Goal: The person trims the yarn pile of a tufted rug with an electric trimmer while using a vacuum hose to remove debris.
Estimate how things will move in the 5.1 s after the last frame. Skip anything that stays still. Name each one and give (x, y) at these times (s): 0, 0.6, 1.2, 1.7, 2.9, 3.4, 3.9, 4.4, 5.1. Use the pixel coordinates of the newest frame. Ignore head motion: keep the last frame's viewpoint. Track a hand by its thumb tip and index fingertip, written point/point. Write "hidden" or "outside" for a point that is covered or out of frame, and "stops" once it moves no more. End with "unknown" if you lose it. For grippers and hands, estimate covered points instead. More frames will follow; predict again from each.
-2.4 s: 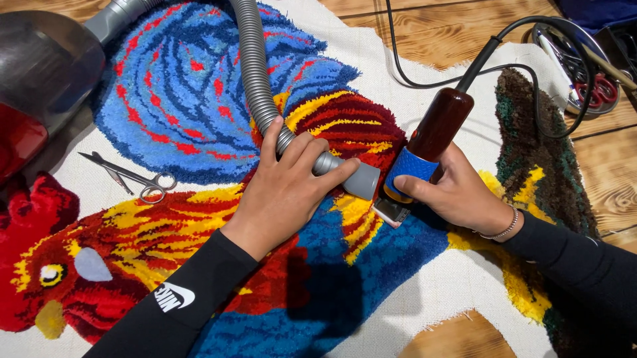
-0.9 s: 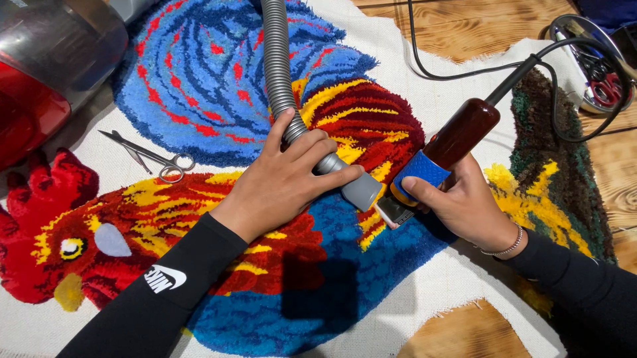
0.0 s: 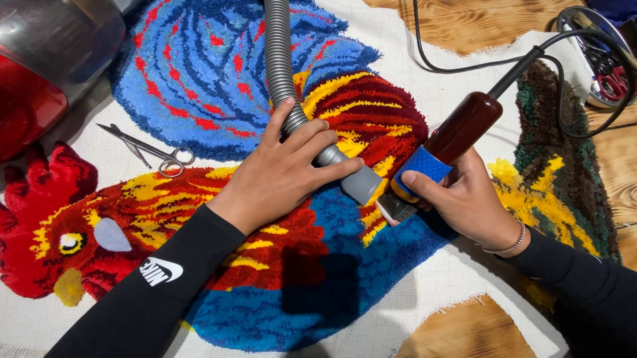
dark red electric trimmer with blue grip: (441, 154) (454, 160) (441, 164) (476, 146) (501, 113) (497, 121) (512, 111) (570, 98) (548, 80)
gray ribbed vacuum hose with nozzle: (281, 87) (282, 87) (272, 85) (269, 91) (259, 55) (259, 39) (267, 39) (299, 37) (282, 13)
left hand: (321, 167)/(362, 160) (321, 167)/(363, 160) (312, 166)/(350, 161) (309, 172)/(349, 165) (368, 149)/(365, 111) (362, 153)/(363, 114) (376, 143)/(379, 106) (393, 147)/(421, 126) (391, 91)/(416, 71)
right hand: (409, 176)/(422, 147) (417, 184)/(434, 158) (403, 190)/(411, 164) (442, 164)/(456, 143) (514, 105)/(472, 108) (527, 90)/(477, 110) (522, 88)/(495, 98) (577, 72)/(550, 91) (551, 61)/(533, 79)

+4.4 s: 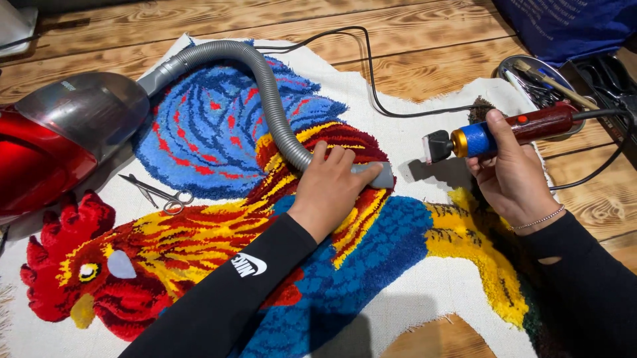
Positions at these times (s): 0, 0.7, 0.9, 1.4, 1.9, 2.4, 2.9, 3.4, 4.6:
dark red electric trimmer with blue grip: (500, 133) (484, 120) (468, 120) (449, 117) (447, 120) (434, 127) (427, 130) stops
gray ribbed vacuum hose with nozzle: (271, 101) (258, 85) (248, 100) (245, 105) (249, 109) (241, 113) (242, 117) stops
left hand: (355, 181)/(378, 163) (350, 136)/(370, 119) (336, 165)/(351, 142) (319, 188)/(342, 159) (320, 191)/(347, 166) (315, 203)/(336, 173) (319, 205)/(338, 176) stops
right hand: (497, 113)/(485, 129) (481, 105)/(474, 119) (476, 99)/(462, 120) (456, 91)/(438, 118) (425, 137)/(425, 134) (412, 150)/(414, 132) (406, 155)/(410, 131) (404, 156)/(406, 132) (409, 161)/(411, 129)

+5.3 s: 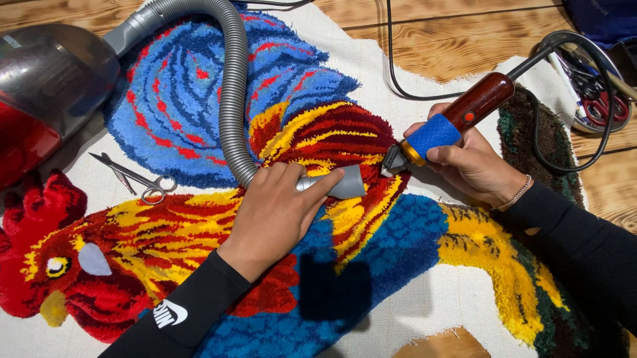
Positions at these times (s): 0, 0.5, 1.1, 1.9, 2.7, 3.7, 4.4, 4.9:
dark red electric trimmer with blue grip: (450, 122) (446, 127) (444, 135) (446, 145) (449, 122) (439, 133) (438, 140) (444, 141)
gray ribbed vacuum hose with nozzle: (233, 97) (233, 99) (233, 99) (230, 101) (227, 105) (227, 105) (222, 107) (221, 110)
left hand: (324, 201)/(343, 171) (324, 201)/(343, 171) (324, 200)/(343, 171) (322, 204)/(339, 177) (317, 207)/(335, 180) (317, 208)/(334, 180) (310, 211)/(328, 185) (310, 212)/(328, 186)
right hand: (429, 154)/(431, 119) (428, 158)/(429, 123) (423, 168)/(424, 130) (422, 171)/(429, 150) (421, 141)/(428, 127) (411, 155)/(422, 135) (409, 162)/(418, 148) (414, 163)/(426, 144)

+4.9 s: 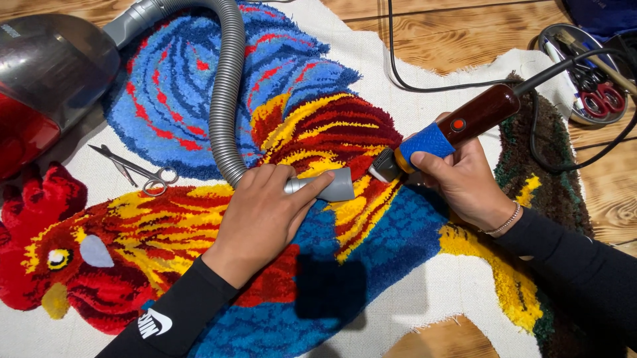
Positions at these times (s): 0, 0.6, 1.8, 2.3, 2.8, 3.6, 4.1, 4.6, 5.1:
dark red electric trimmer with blue grip: (445, 132) (439, 143) (439, 156) (439, 159) (437, 164) (443, 162) (479, 162) (455, 200) (449, 210)
gray ribbed vacuum hose with nozzle: (224, 99) (222, 101) (216, 114) (214, 116) (214, 117) (216, 115) (231, 106) stops
right hand: (415, 154)/(427, 135) (410, 164)/(420, 147) (402, 176)/(424, 156) (403, 177)/(422, 161) (403, 181)/(425, 160) (413, 174)/(423, 163) (442, 177)/(450, 167) (410, 212)/(439, 180) (401, 216)/(432, 184)

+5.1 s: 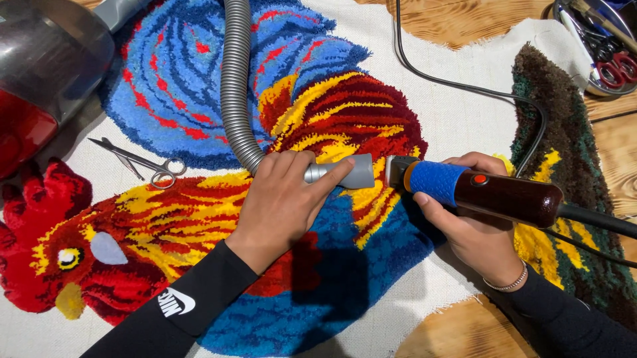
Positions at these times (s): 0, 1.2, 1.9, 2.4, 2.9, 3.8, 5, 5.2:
dark red electric trimmer with blue grip: (470, 189) (464, 187) (464, 185) (466, 180) (461, 175) (465, 172) (509, 138) (523, 123)
gray ribbed vacuum hose with nozzle: (235, 89) (234, 89) (232, 88) (228, 89) (227, 90) (228, 88) (260, 70) (264, 56)
left hand: (324, 190)/(349, 160) (323, 190)/(350, 158) (321, 192)/(348, 159) (319, 195)/(344, 158) (318, 191)/(340, 158) (320, 192)/(342, 159) (346, 168)/(377, 141) (348, 147)/(378, 120)
right hand: (419, 198)/(451, 164) (413, 195)/(448, 161) (416, 192)/(450, 157) (418, 193)/(450, 154) (416, 192)/(445, 149) (421, 190)/(449, 149) (468, 143)/(490, 127) (487, 129)/(495, 127)

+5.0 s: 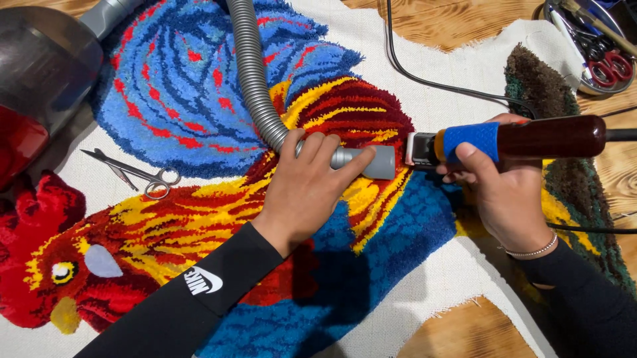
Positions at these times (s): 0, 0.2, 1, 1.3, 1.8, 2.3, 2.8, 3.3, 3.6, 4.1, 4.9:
dark red electric trimmer with blue grip: (503, 141) (516, 126) (493, 126) (487, 126) (490, 124) (478, 117) (484, 108) (468, 101) (460, 98) (456, 94) (462, 81)
gray ribbed vacuum hose with nozzle: (253, 80) (256, 66) (253, 41) (246, 46) (238, 49) (236, 54) (237, 57) stops
left hand: (341, 175)/(371, 147) (343, 154)/(371, 127) (340, 133)/(368, 105) (338, 138)/(361, 106) (331, 144)/(354, 110) (331, 147)/(352, 114) stops
right hand: (462, 147)/(483, 131) (480, 132)/(488, 130) (470, 121)/(466, 127) (464, 121)/(458, 127) (465, 121)/(458, 131) (454, 116)/(455, 124) (456, 112)/(461, 112) (441, 106)/(444, 111) (435, 105)/(438, 109) (431, 102)/(431, 110) (434, 94)/(437, 92)

